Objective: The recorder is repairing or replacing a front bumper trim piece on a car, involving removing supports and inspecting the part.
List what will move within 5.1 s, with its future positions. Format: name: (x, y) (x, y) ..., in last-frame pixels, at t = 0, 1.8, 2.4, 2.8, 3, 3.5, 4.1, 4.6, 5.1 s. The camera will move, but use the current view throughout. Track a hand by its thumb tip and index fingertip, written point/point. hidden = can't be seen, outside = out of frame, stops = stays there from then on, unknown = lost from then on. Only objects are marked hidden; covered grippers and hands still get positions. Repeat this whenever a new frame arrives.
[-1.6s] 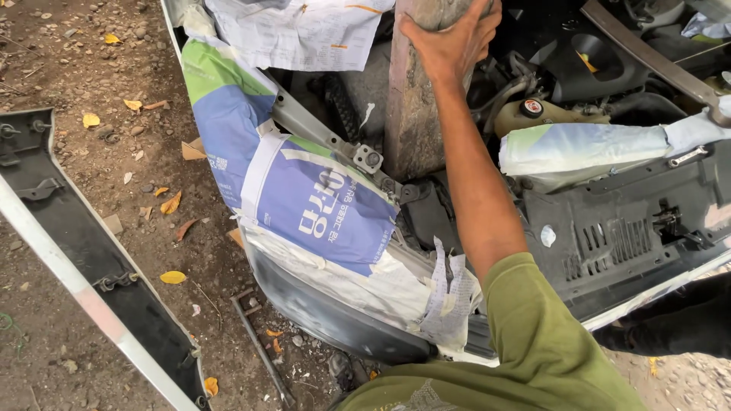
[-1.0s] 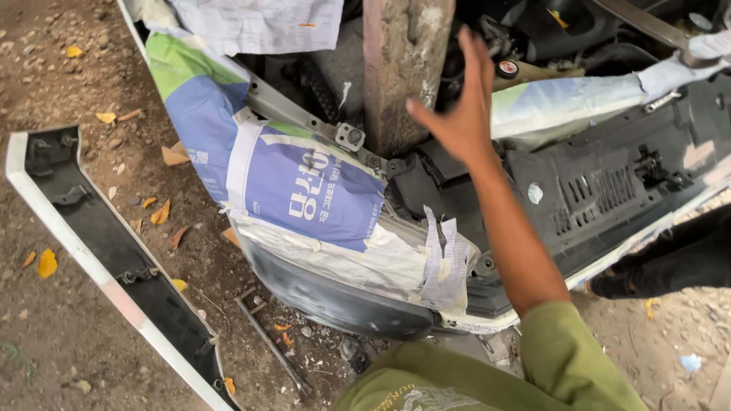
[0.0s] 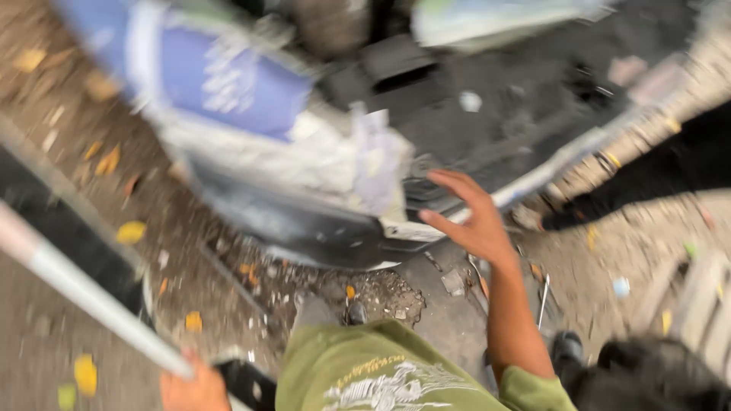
long black and white bumper trim piece: (80, 274) outside outside (95, 258) (122, 266) (106, 239) (85, 226) (75, 240) (72, 242)
left hand: (186, 346)/(179, 359) outside outside outside outside outside outside outside outside
right hand: (422, 216)/(429, 175) (211, 350)/(235, 338) (47, 277)/(76, 258) (4, 218)/outside (47, 237)/(27, 228) (61, 255)/(61, 245) (37, 301)/(57, 287) outside/(6, 234) outside

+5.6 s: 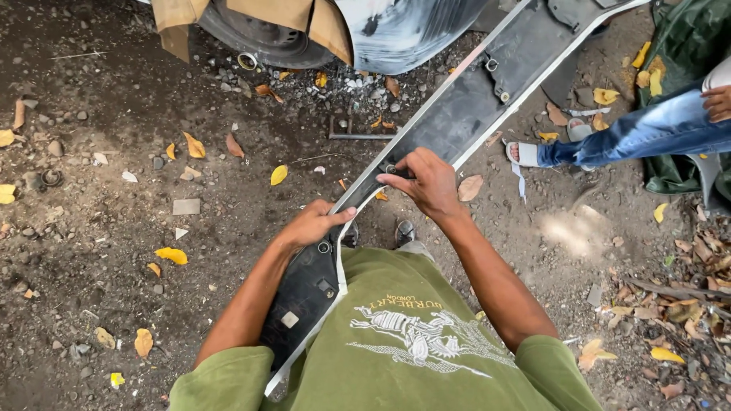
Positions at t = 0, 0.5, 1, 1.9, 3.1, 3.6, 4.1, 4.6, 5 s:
long black and white bumper trim piece: (432, 131) (440, 146) (443, 162) (435, 227) (438, 255) (437, 254) (438, 243) (450, 226) (452, 220)
left hand: (354, 213)/(342, 232) (355, 220)/(344, 237) (357, 228)/(345, 246) (353, 294)/(332, 306) (350, 308)/(331, 317) (343, 303)/(324, 311) (341, 285)/(323, 288) (350, 273)/(329, 281) (321, 204)/(322, 219)
right hand: (382, 181)/(403, 169) (393, 202)/(402, 178) (405, 213)/(421, 206) (521, 189)/(514, 177) (498, 229)/(501, 217) (503, 235)/(514, 229) (510, 235)/(527, 230) (484, 230)/(463, 220) (478, 226)/(459, 225)

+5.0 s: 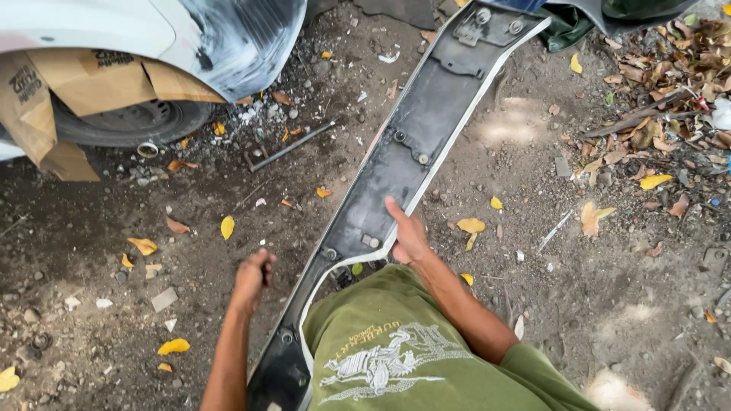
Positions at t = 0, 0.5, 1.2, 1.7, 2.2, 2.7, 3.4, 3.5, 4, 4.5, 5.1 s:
long black and white bumper trim piece: (371, 205) (355, 230) (372, 213) (363, 232) (352, 232) (348, 223) stops
small black plastic clips: hidden (337, 137) (348, 151) (357, 163) (345, 99) hidden hidden hidden (359, 83) (358, 89) hidden
left hand: (263, 251)/(274, 262) (344, 121)/(354, 126) (230, 219)/(248, 222) (349, 148)/(376, 141) (363, 95)/(363, 91) (378, 84)/(367, 75) (381, 81)/(358, 83) (378, 82)/(359, 81) (371, 89)/(357, 77) (370, 93)/(358, 79) (367, 91)/(351, 72)
right hand: (391, 200)/(385, 204) (360, 245)/(359, 255) (378, 229)/(374, 233) (375, 246)/(370, 250) (359, 257)/(360, 258) (349, 261)/(351, 267) (350, 263)/(354, 265) (350, 263)/(353, 265) (356, 266)/(352, 264) (352, 264)/(354, 271) (350, 264)/(348, 264)

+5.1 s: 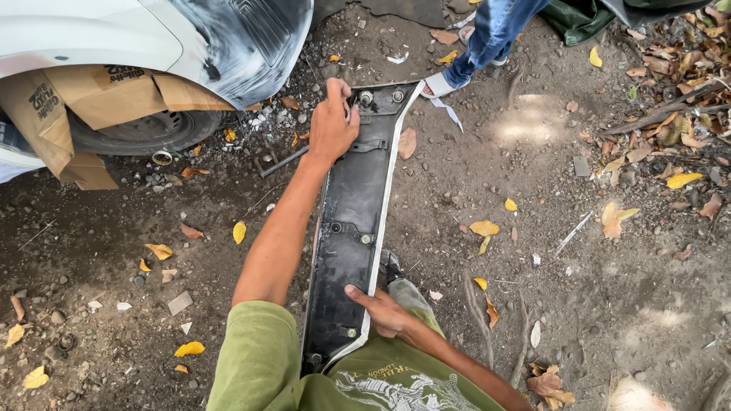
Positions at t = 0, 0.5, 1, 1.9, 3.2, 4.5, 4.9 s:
small black plastic clips: hidden hidden (346, 111) (369, 115) hidden hidden hidden
left hand: (362, 108)/(345, 90) (367, 114)/(341, 97) (359, 120)/(343, 103) (383, 112)/(388, 114) (404, 103)/(386, 98) (397, 100)/(379, 98) (394, 104)/(385, 97)

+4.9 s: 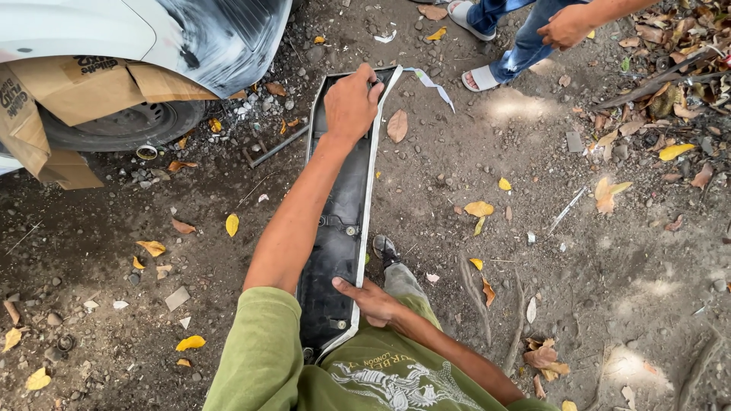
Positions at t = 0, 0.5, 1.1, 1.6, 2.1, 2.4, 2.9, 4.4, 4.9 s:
left hand: (381, 86)/(372, 78) (381, 86)/(367, 91) (380, 88)/(365, 63) (380, 94)/(371, 75) (380, 94)/(381, 84) (380, 90)/(371, 87) (364, 101)/(370, 99) (367, 92)/(376, 80) (367, 95)/(376, 76)
right hand: (337, 280)/(341, 282) (336, 281)/(344, 283) (334, 282)/(342, 283) (339, 283)/(346, 282) (341, 280)/(346, 284) (342, 282)/(342, 279) (343, 281)/(342, 280) (336, 287)/(344, 296) (338, 289)/(342, 288)

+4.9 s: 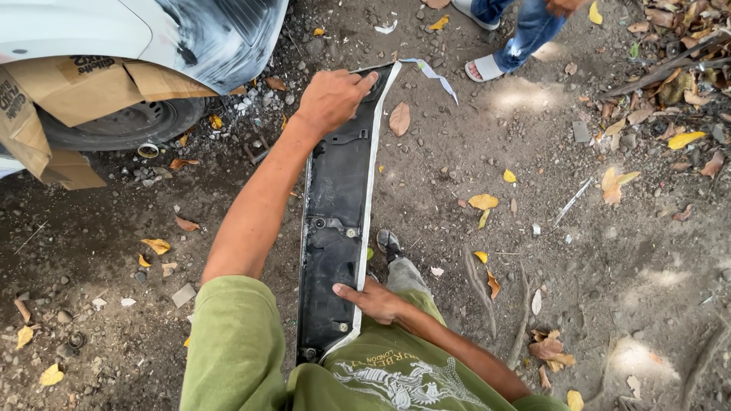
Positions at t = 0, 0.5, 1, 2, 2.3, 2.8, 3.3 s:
long black and white bumper trim piece: (335, 237) (337, 235) (338, 237) (357, 237) stops
left hand: (362, 92)/(372, 72) (355, 112)/(353, 101) (351, 113)/(335, 122) (340, 272)/(342, 281) (338, 275)/(342, 281) stops
right hand: (334, 287)/(339, 286) (339, 285)/(341, 280) (342, 286)/(342, 278) (420, 179)/(423, 171) (391, 112)/(396, 92) (386, 103)/(394, 91) (396, 103)/(393, 76)

